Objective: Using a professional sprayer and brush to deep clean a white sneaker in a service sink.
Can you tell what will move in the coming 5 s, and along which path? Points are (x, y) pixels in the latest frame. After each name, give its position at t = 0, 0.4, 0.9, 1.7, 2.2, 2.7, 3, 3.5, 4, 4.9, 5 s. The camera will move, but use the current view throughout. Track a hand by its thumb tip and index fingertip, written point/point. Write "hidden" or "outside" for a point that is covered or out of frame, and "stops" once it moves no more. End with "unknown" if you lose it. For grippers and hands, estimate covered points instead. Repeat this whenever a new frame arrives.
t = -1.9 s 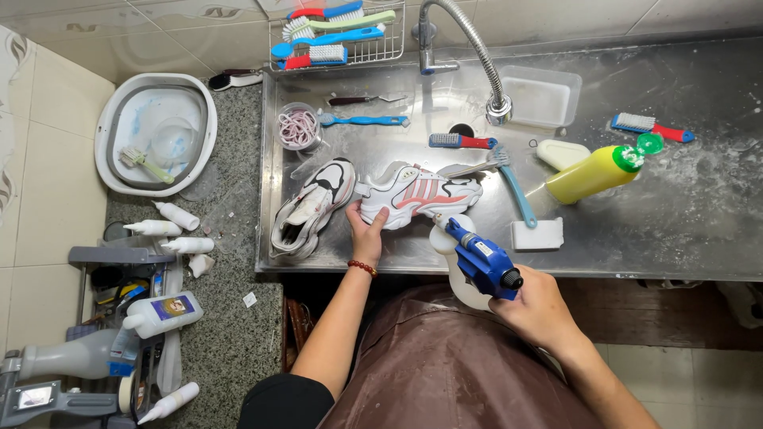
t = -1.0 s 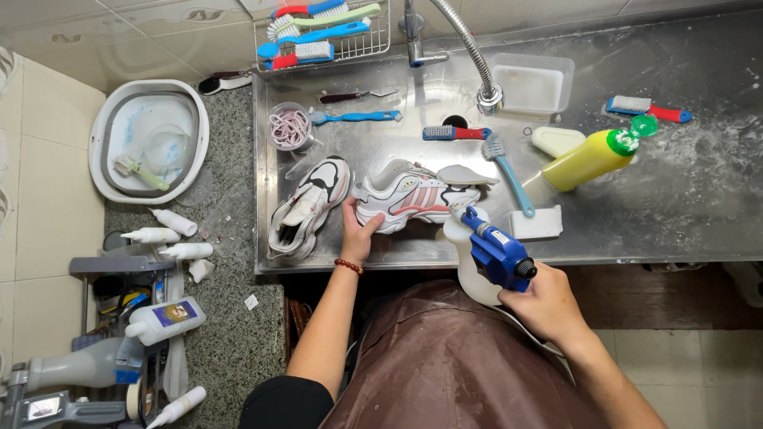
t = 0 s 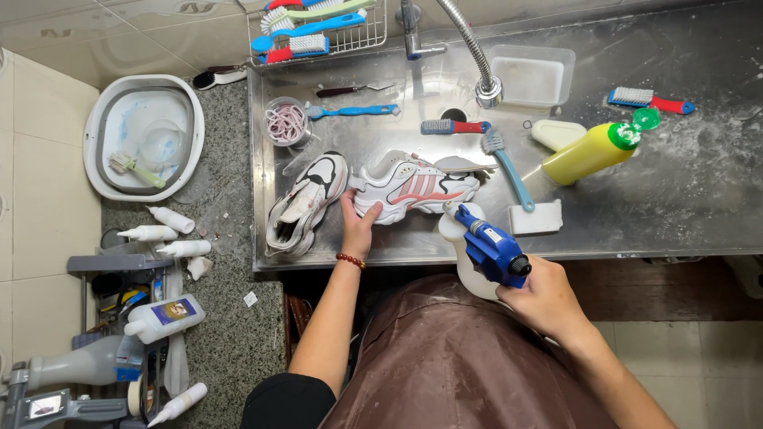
left hand: (379, 204)/(361, 188) (379, 204)/(361, 188) (379, 204)/(361, 188) (387, 213)/(367, 194) (389, 221)/(376, 205) (397, 214)/(377, 199) (397, 214)/(378, 200) (397, 216)/(378, 201) (399, 217)/(379, 203) (395, 210)/(373, 206) (397, 214)/(381, 190)
right hand: (503, 289)/(497, 266) (502, 295)/(494, 269) (503, 290)/(498, 266) (500, 291)/(505, 277) (493, 299)/(490, 273) (499, 297)/(496, 274) (500, 299)/(497, 278) (500, 298)/(497, 274) (499, 289)/(499, 267) (507, 299)/(511, 281) (508, 298)/(511, 280)

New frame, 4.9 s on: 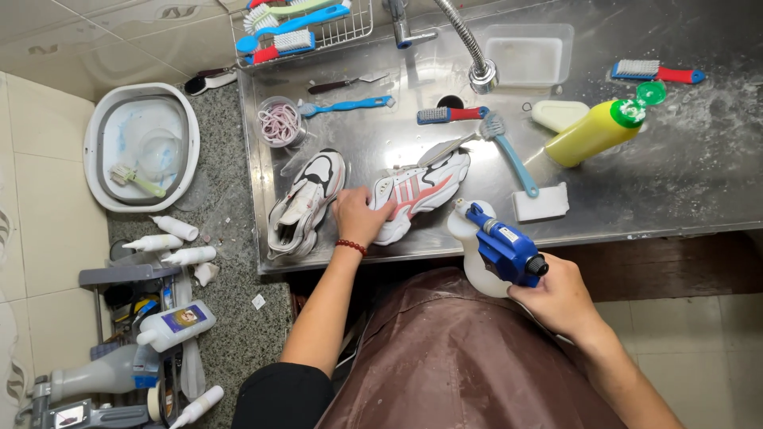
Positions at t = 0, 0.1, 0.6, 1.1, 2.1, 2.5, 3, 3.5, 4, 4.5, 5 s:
white sneaker with pink stripes: (416, 192) (415, 195) (414, 192) (412, 193) (400, 190) (397, 190) (403, 182) stops
blue spray gun with white bottle: (503, 249) (502, 250) (490, 250) (481, 255) (453, 251) (447, 251) (446, 241) (447, 244) (448, 241) (448, 239) (453, 247)
left hand: (394, 206)/(371, 203) (396, 210)/(379, 187) (398, 206)/(389, 190) (391, 191)/(389, 186) (368, 204)/(372, 194) (369, 206)/(356, 186) (380, 209)/(373, 191) stops
right hand: (512, 290)/(515, 271) (512, 289)/(514, 270) (499, 289)/(501, 270) (489, 295)/(488, 270) (469, 287)/(460, 261) (465, 289)/(456, 263) (462, 281)/(458, 258) (464, 281)/(459, 258) (463, 278)/(462, 257) (462, 275)/(461, 253) (472, 284)/(466, 259)

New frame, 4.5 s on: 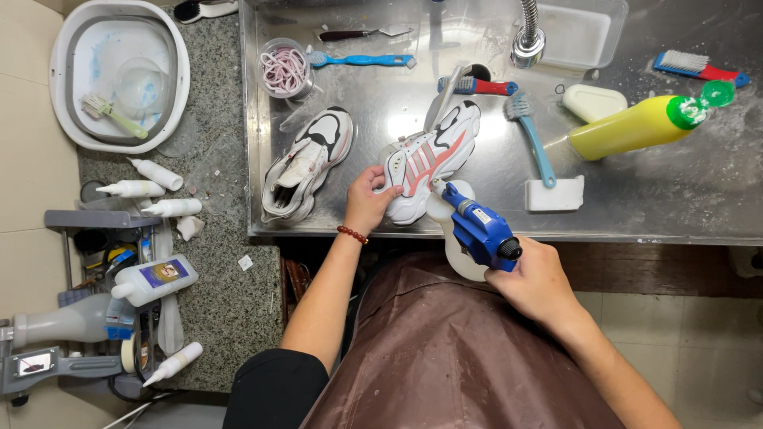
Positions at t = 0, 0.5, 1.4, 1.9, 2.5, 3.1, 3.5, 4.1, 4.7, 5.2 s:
white sneaker with pink stripes: (428, 160) (426, 158) (433, 129) (419, 110) (416, 108) (416, 110) (417, 109) (419, 112) (418, 112) (423, 120)
blue spray gun with white bottle: (479, 232) (484, 241) (522, 246) (518, 249) (525, 248) (529, 244) (529, 240) (530, 235) (526, 234) (535, 236)
left hand: (401, 188)/(391, 169) (397, 185)/(388, 166) (418, 148)/(418, 132) (403, 121)/(406, 106) (396, 119)/(397, 110) (399, 121)/(400, 114) (402, 122)/(403, 113) (405, 125)/(403, 117) (402, 124)/(402, 117) (416, 130)/(406, 128)
right hand: (491, 273)/(491, 249) (501, 284)/(496, 256) (526, 288)/(528, 264) (524, 290)/(529, 267) (536, 291)/(537, 270) (536, 287)/(539, 263) (535, 282)/(538, 257) stops

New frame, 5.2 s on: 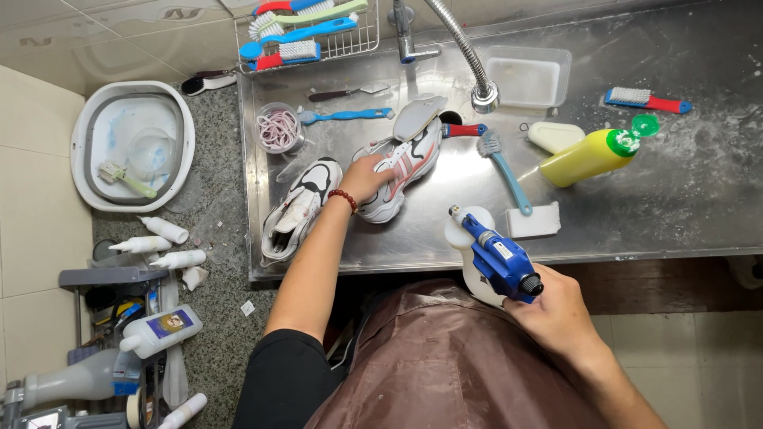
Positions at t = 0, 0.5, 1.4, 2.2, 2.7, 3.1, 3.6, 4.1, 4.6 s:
blue spray gun with white bottle: (500, 260) (498, 252) (490, 242) (491, 241) (490, 247) (487, 240) (487, 238) (486, 245) (489, 254)
right hand: (509, 301)/(504, 275) (505, 294)/(503, 268) (501, 283)/(501, 263) (500, 283)/(500, 261) (502, 286)/(499, 265) (497, 282)/(495, 259) (497, 280)/(498, 261) (498, 287)/(498, 267) (499, 294)/(500, 274)

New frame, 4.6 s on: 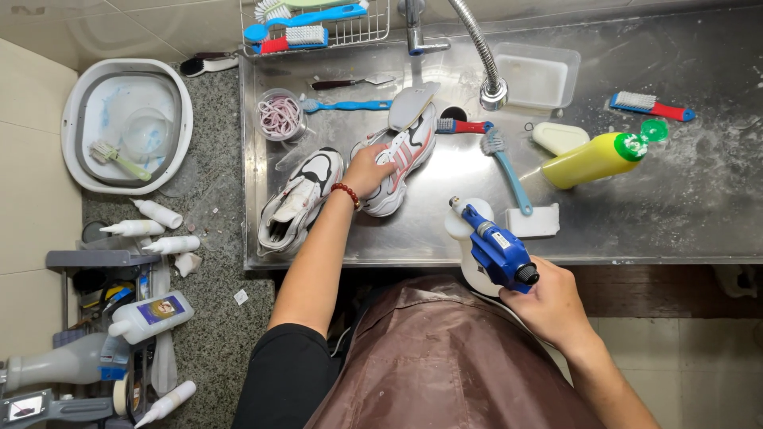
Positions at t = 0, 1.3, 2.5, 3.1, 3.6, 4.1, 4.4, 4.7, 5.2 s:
white sneaker with pink stripes: (397, 155) (423, 199) (407, 175) stops
blue spray gun with white bottle: (496, 250) (510, 293) (485, 289) (484, 285) (485, 281) stops
left hand: (396, 166)/(394, 152) (421, 205)/(407, 189) (400, 166)/(399, 169) stops
right hand: (505, 291)/(506, 270) (508, 335)/(516, 321) (490, 326)/(492, 306) (488, 320)/(485, 298) (487, 317)/(488, 295) (487, 313)/(486, 292) (486, 313)/(487, 293) (490, 317)/(494, 298) (492, 316)/(494, 297)

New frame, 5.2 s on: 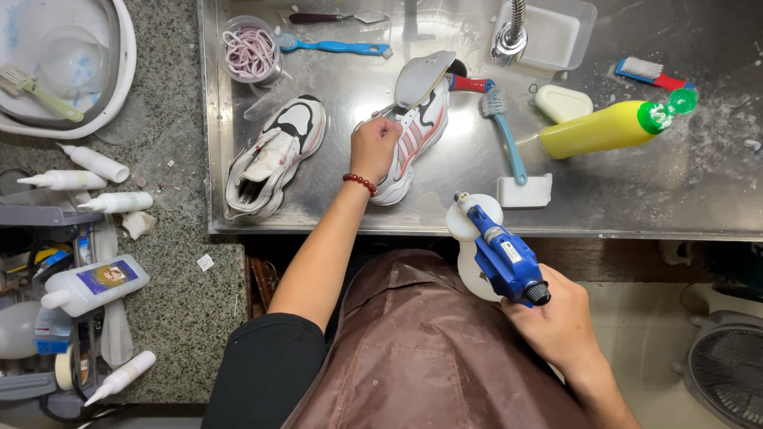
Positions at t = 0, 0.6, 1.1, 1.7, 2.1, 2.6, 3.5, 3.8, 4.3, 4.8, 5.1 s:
white sneaker with pink stripes: (407, 137) (410, 142) (418, 144) (409, 140) (412, 140) (410, 142) (413, 145) (419, 146) (420, 140) (400, 145) (401, 142)
blue spray gun with white bottle: (504, 257) (501, 258) (494, 256) (495, 253) (497, 252) (498, 249) (509, 251) (517, 253) (513, 248) (484, 229) (479, 219)
left hand: (399, 125)/(397, 131) (401, 148)/(404, 131) (406, 161)/(400, 151) (391, 152)/(393, 142) (392, 153)/(396, 140) (390, 154)/(394, 143) (397, 160)/(403, 138) (411, 165)/(419, 140) (406, 176)/(403, 164) (371, 155)/(367, 140) (369, 151)/(366, 137)
right hand: (508, 298)/(512, 279) (505, 300)/(509, 280) (501, 299)/(507, 279) (502, 297)/(507, 276) (503, 296)/(507, 275) (502, 292)/(506, 272) (509, 295)/(513, 270) (515, 295)/(517, 268) (515, 290)/(519, 266) (489, 274)/(491, 252) (484, 262)/(486, 241)

